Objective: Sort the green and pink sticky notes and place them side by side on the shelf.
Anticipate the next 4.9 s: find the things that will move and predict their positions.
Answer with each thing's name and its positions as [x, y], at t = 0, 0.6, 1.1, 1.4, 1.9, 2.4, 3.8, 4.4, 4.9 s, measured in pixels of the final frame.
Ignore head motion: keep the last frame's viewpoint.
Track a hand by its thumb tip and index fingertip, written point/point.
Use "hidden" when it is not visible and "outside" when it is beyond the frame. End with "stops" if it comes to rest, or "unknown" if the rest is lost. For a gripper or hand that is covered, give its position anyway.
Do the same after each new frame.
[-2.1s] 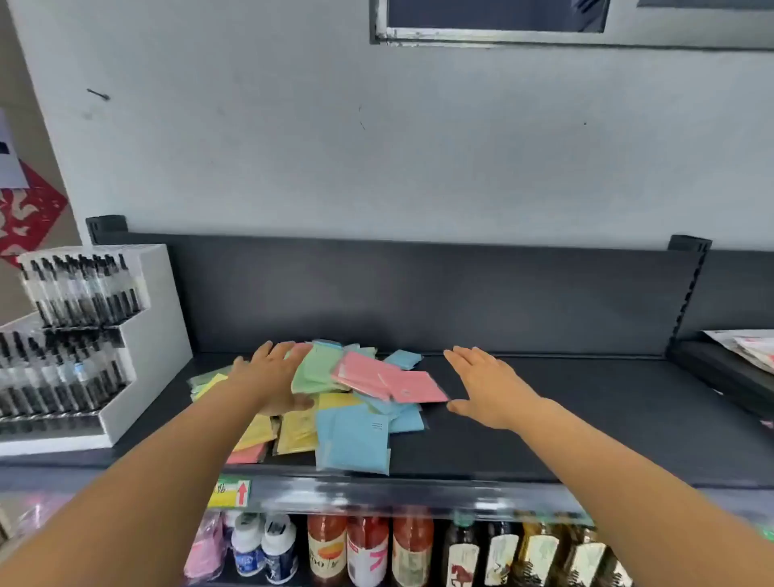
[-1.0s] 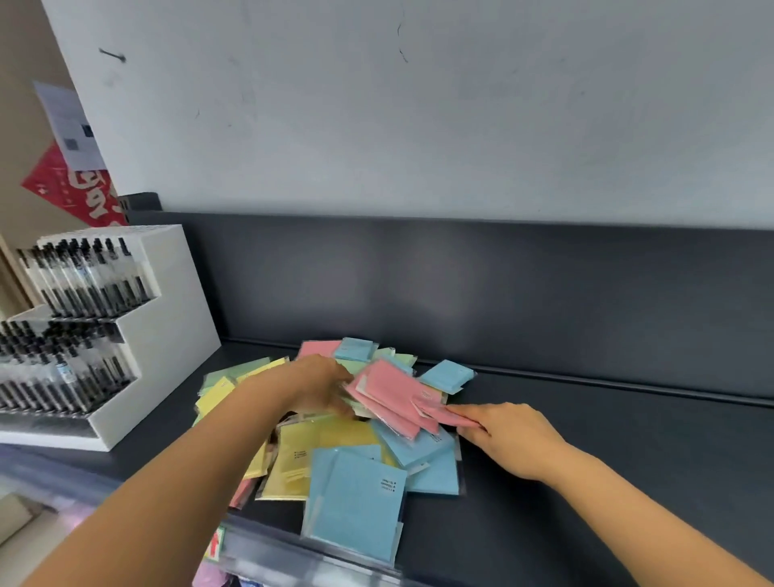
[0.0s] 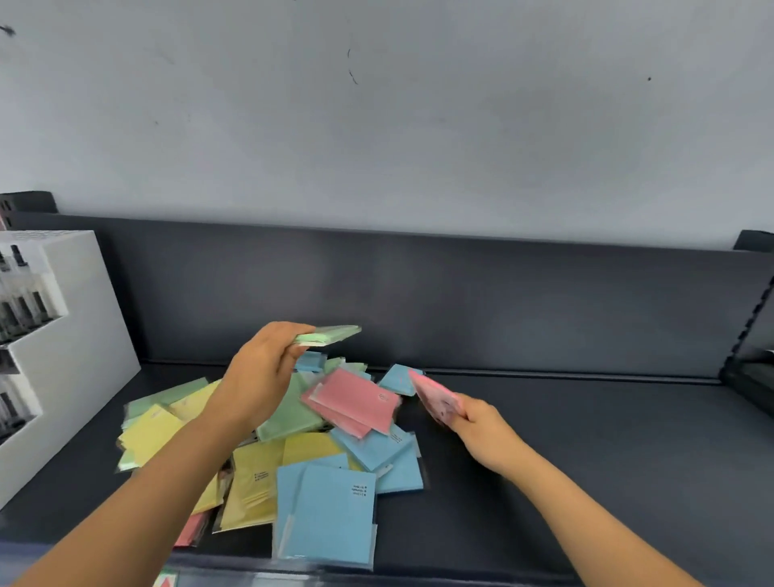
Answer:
green sticky note pack: [329, 335] [481, 364] [655, 386] [674, 397] [651, 407] [651, 401] [636, 400] [643, 400] [643, 400]
pink sticky note pack: [435, 397] [590, 400] [695, 376] [688, 400] [709, 408] [715, 408] [700, 406] [694, 402] [694, 402]
left hand: [296, 341]/[311, 327] [455, 365]/[469, 352] [640, 384]/[645, 372] [655, 395]/[664, 383] [656, 432]/[639, 404] [685, 421]/[649, 389] [614, 415]/[637, 392] [624, 398]/[624, 370] [459, 413]/[440, 375]
right hand: [448, 415]/[425, 397] [621, 422]/[588, 404] [760, 405]/[712, 365] [747, 417]/[712, 392] [742, 420]/[708, 382] [715, 423]/[701, 393] [706, 413]/[692, 392] [676, 381]/[663, 356] [528, 399]/[514, 363]

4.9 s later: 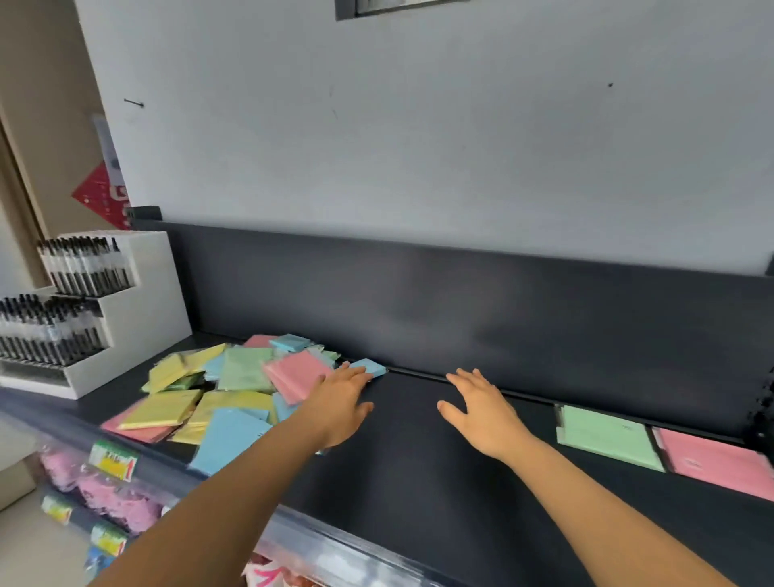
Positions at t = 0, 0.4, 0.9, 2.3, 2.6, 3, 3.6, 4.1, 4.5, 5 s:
green sticky note pack with white tab: [247, 368] [247, 368] [258, 368] [524, 373] [575, 388] [596, 401] [612, 440] [604, 432] stops
pink sticky note pack: [299, 373] [313, 376] [328, 365] [678, 417] [700, 440] [696, 458] [699, 459] [698, 457] [686, 453] [686, 453]
left hand: [372, 399]/[371, 366] [266, 375]/[267, 340] [255, 381]/[268, 348] [494, 341]/[505, 343] [540, 370]/[555, 379] [562, 386]/[583, 390] [645, 475]/[630, 433] [634, 463]/[626, 422] [560, 412]/[547, 365] [339, 374]/[330, 340]
right hand: [438, 400]/[446, 368] [294, 390]/[319, 356] [327, 376]/[327, 376] [732, 449]/[697, 416] outside/[726, 430] [761, 487]/[703, 448] [753, 485]/[704, 449] [753, 483]/[705, 448] [698, 423]/[665, 394] [442, 382]/[439, 360]

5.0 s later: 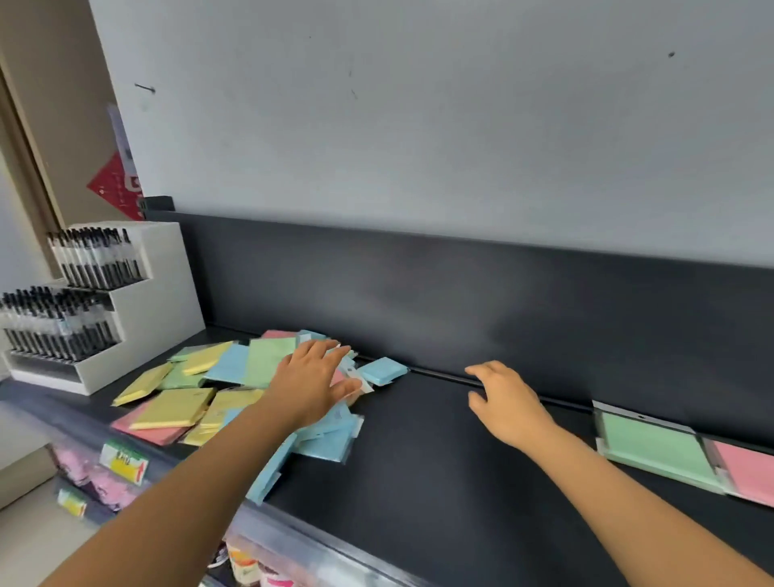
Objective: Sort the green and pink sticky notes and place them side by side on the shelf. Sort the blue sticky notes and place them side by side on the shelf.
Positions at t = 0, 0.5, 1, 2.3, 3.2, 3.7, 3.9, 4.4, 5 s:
green sticky note pack with white tab: [269, 361] [279, 361] [293, 343] [604, 395] [646, 440] stops
pink sticky note pack: [345, 384] [311, 373] [325, 364] [738, 436] [752, 472] outside stops
blue sticky note pack: [230, 363] [230, 363] [230, 363] [230, 363] [230, 363] [230, 363] [230, 363] [246, 359] [241, 326]
small blue sticky note pack: hidden hidden [324, 368] [324, 368] [324, 368] [324, 368] [324, 367] [325, 365] [341, 352]
left hand: [360, 375]/[349, 339] [265, 393]/[283, 347] [249, 342]/[277, 335] [567, 410]/[597, 394] [697, 477]/[683, 435] [478, 400]/[459, 379] [381, 375]/[370, 357] [245, 379]/[253, 335] [241, 333]/[255, 326]
right hand: [470, 386]/[466, 362] [293, 391]/[320, 380] [324, 367]/[320, 370] outside outside [620, 419]/[591, 380] [513, 396]/[496, 365] [311, 372]/[328, 350] [339, 360]/[338, 365]

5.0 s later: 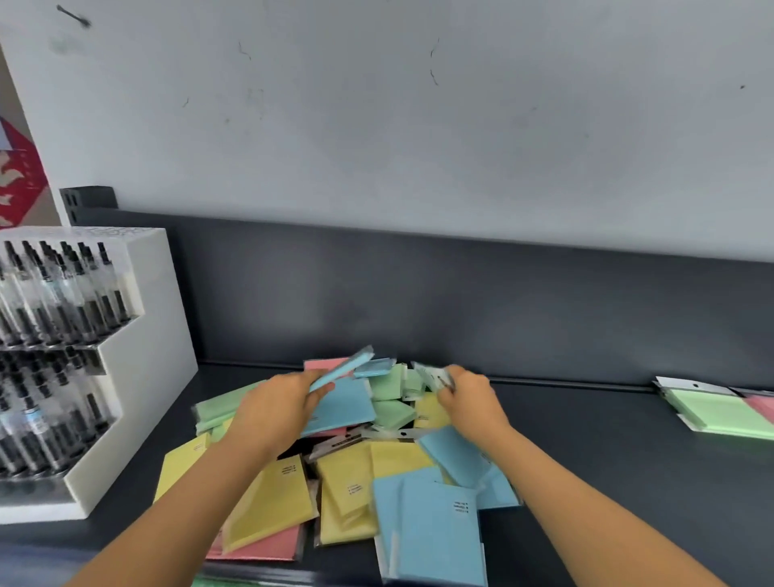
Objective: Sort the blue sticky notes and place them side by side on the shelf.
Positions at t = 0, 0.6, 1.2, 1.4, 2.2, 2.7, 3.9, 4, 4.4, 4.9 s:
blue sticky note pack: [341, 369] [519, 369] [624, 416] [615, 416] [626, 408] stops
small blue sticky note pack: [433, 376] [625, 379] outside outside [731, 447] [726, 518] [763, 560] stops
blue sticky note pack: [341, 407] [341, 407] [341, 407] [341, 407] [341, 407] [341, 407] [341, 407] [341, 407] [339, 403] [345, 388]
small blue sticky note pack: [456, 454] [456, 454] [456, 454] [456, 454] [456, 454] [456, 454] [456, 454] [456, 454] [423, 434] [456, 411]
left hand: [334, 377]/[336, 363] [524, 371]/[522, 369] [648, 419]/[641, 408] [664, 437]/[624, 404] [637, 409]/[609, 377] [633, 417]/[603, 389] [462, 434]/[449, 390] [411, 431]/[402, 390] [334, 432]/[317, 377] [320, 401]/[321, 374]
right hand: [449, 387]/[446, 393] [640, 388]/[665, 406] outside outside [770, 454]/[731, 435] [759, 534]/[733, 523] [541, 472]/[514, 435] [486, 467]/[465, 430] [414, 438]/[423, 406] [454, 445]/[443, 450]

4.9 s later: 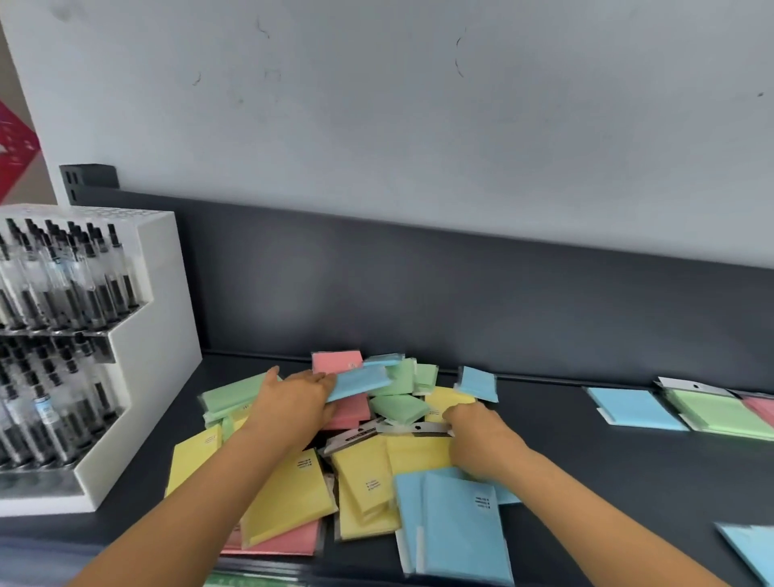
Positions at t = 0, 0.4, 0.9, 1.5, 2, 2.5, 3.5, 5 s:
blue sticky note pack: [357, 381] [422, 361] [616, 386] [636, 410] stops
small blue sticky note pack: [469, 407] [496, 389] [698, 403] [755, 429] [759, 478] [765, 539] [689, 469] [695, 473]
left hand: [333, 394]/[334, 367] [417, 365]/[416, 353] [596, 389]/[612, 364] [647, 431]/[627, 397] [642, 416]/[612, 375] [709, 458]/[674, 439] [677, 461]/[649, 430] [455, 441]/[447, 409]
right hand: [469, 441]/[458, 445] [519, 403]/[487, 369] [733, 419]/[697, 371] outside/[755, 398] outside/[718, 463] [761, 496]/[712, 445] [689, 458]/[675, 435] [493, 416]/[479, 392]

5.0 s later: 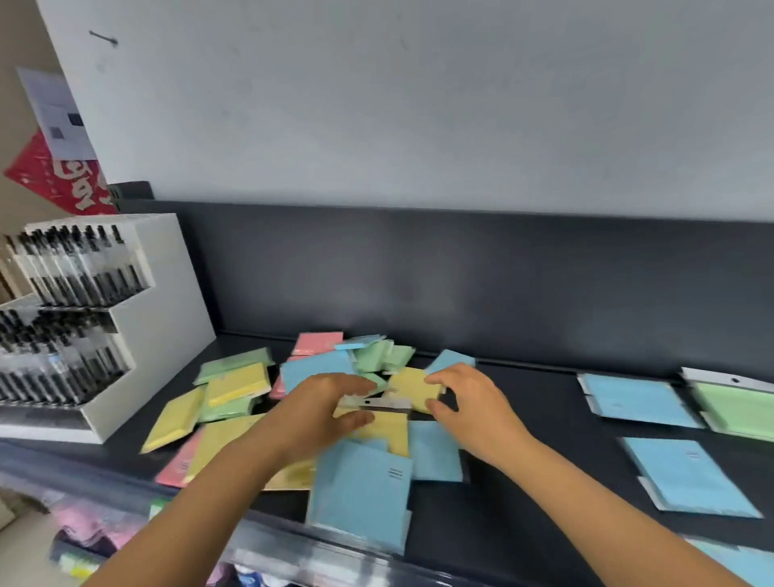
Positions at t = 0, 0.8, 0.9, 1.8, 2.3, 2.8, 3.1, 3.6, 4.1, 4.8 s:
blue sticky note pack: [317, 368] [332, 366] [326, 357] [432, 326] [691, 380] [716, 416] [731, 424] [700, 403] [739, 405] [669, 370]
small green sticky note pack: hidden [353, 384] [352, 383] [490, 381] outside outside outside outside [771, 478] [771, 478]
left hand: [374, 413]/[380, 383] [320, 380]/[326, 342] [297, 365]/[320, 339] [411, 332]/[427, 304] [662, 388]/[681, 356] [688, 429]/[700, 397] [700, 432]/[708, 393] [667, 414]/[678, 375] [641, 414]/[716, 371] [630, 367]/[638, 360]
right hand: [424, 392]/[420, 369] [355, 382]/[370, 356] [343, 398]/[368, 369] [487, 407]/[506, 363] outside outside outside outside/[758, 459] outside/[766, 385] [716, 377]/[701, 342]

